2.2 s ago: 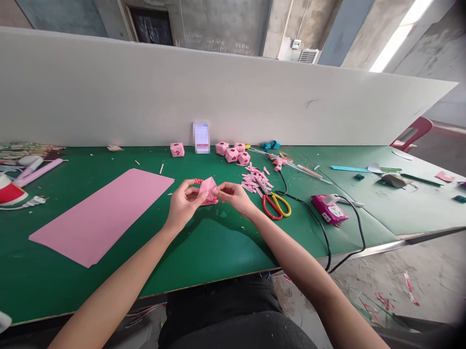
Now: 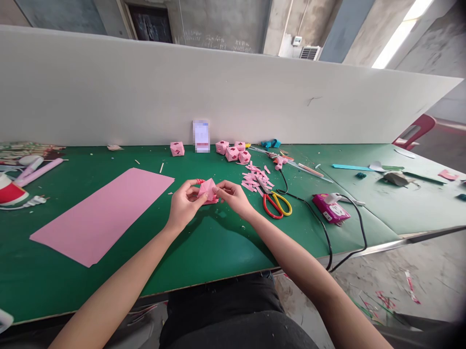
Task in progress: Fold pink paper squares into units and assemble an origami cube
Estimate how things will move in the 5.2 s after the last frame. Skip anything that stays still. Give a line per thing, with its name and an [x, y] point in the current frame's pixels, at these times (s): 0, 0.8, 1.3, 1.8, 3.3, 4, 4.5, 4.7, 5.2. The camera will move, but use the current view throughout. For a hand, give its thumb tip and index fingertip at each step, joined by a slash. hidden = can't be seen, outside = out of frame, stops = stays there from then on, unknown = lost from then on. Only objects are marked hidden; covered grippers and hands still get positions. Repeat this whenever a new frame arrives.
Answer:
right hand: [212, 188]/[214, 193] [207, 194]/[210, 201] [204, 199]/[209, 204] [218, 187]/[217, 184] [211, 195]/[212, 197] [210, 193]/[214, 198] [213, 190]/[214, 193] stops

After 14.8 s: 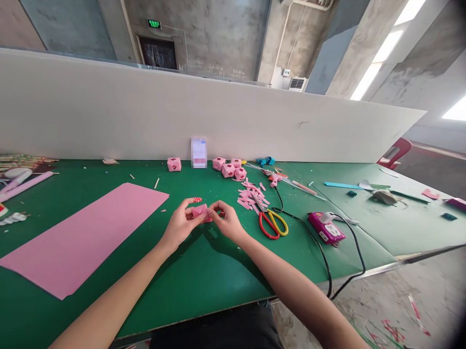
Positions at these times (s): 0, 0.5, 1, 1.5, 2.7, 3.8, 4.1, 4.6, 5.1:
pink folded origami unit: [200, 211] [201, 213] [201, 214] [201, 207] [225, 207] [223, 208] [223, 209] hidden hidden
pink paper square: hidden hidden hidden hidden [205, 211] [197, 206] [200, 203] [196, 206] [202, 204]
left hand: [209, 211]/[201, 201] [210, 214]/[202, 201] [212, 217]/[204, 202] [207, 210]/[198, 198] [197, 211]/[196, 201] [203, 206]/[193, 196] [201, 209]/[193, 195] [196, 205]/[190, 196] [199, 206]/[193, 194]
right hand: [207, 209]/[209, 213] [207, 209]/[208, 213] [208, 207]/[209, 213] [211, 205]/[213, 210] [224, 203]/[221, 200] [206, 211]/[205, 212] [213, 205]/[213, 208] [211, 213]/[207, 200] [203, 215]/[202, 208]

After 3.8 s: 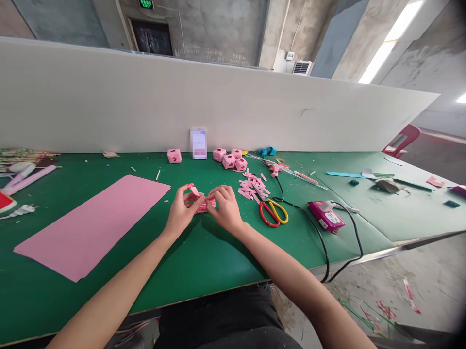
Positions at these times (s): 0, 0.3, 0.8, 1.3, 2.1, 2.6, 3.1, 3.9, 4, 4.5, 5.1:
left hand: [204, 196]/[194, 187] [203, 199]/[194, 186] [198, 195]/[191, 186] [200, 196]/[194, 184] [206, 199]/[194, 184] [208, 200]/[197, 186] stops
right hand: [208, 201]/[206, 201] [215, 195]/[214, 198] [213, 203]/[208, 190] [204, 204]/[203, 198] [207, 196]/[212, 196] [207, 197]/[214, 191] [205, 199]/[206, 199] [205, 199]/[206, 200] [205, 199]/[206, 200] [204, 201]/[206, 203] [204, 201]/[206, 199]

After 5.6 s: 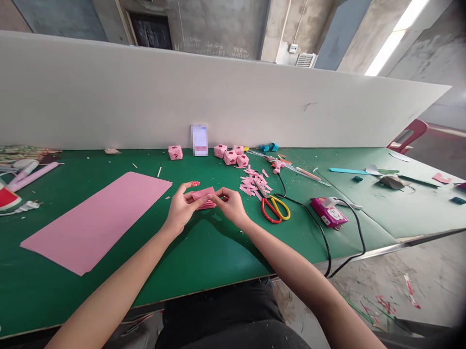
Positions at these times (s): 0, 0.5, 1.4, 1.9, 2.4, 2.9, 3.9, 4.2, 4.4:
left hand: [210, 196]/[199, 185] [210, 197]/[200, 186] [209, 199]/[201, 185] [209, 199]/[201, 187] [208, 199]/[201, 185] [197, 196]/[191, 184] [206, 191]/[203, 187] stops
right hand: [207, 193]/[212, 201] [208, 194]/[214, 201] [210, 199]/[211, 200] [222, 190]/[221, 191] [208, 195]/[211, 200] [213, 190]/[217, 196] [217, 190]/[212, 180] unknown

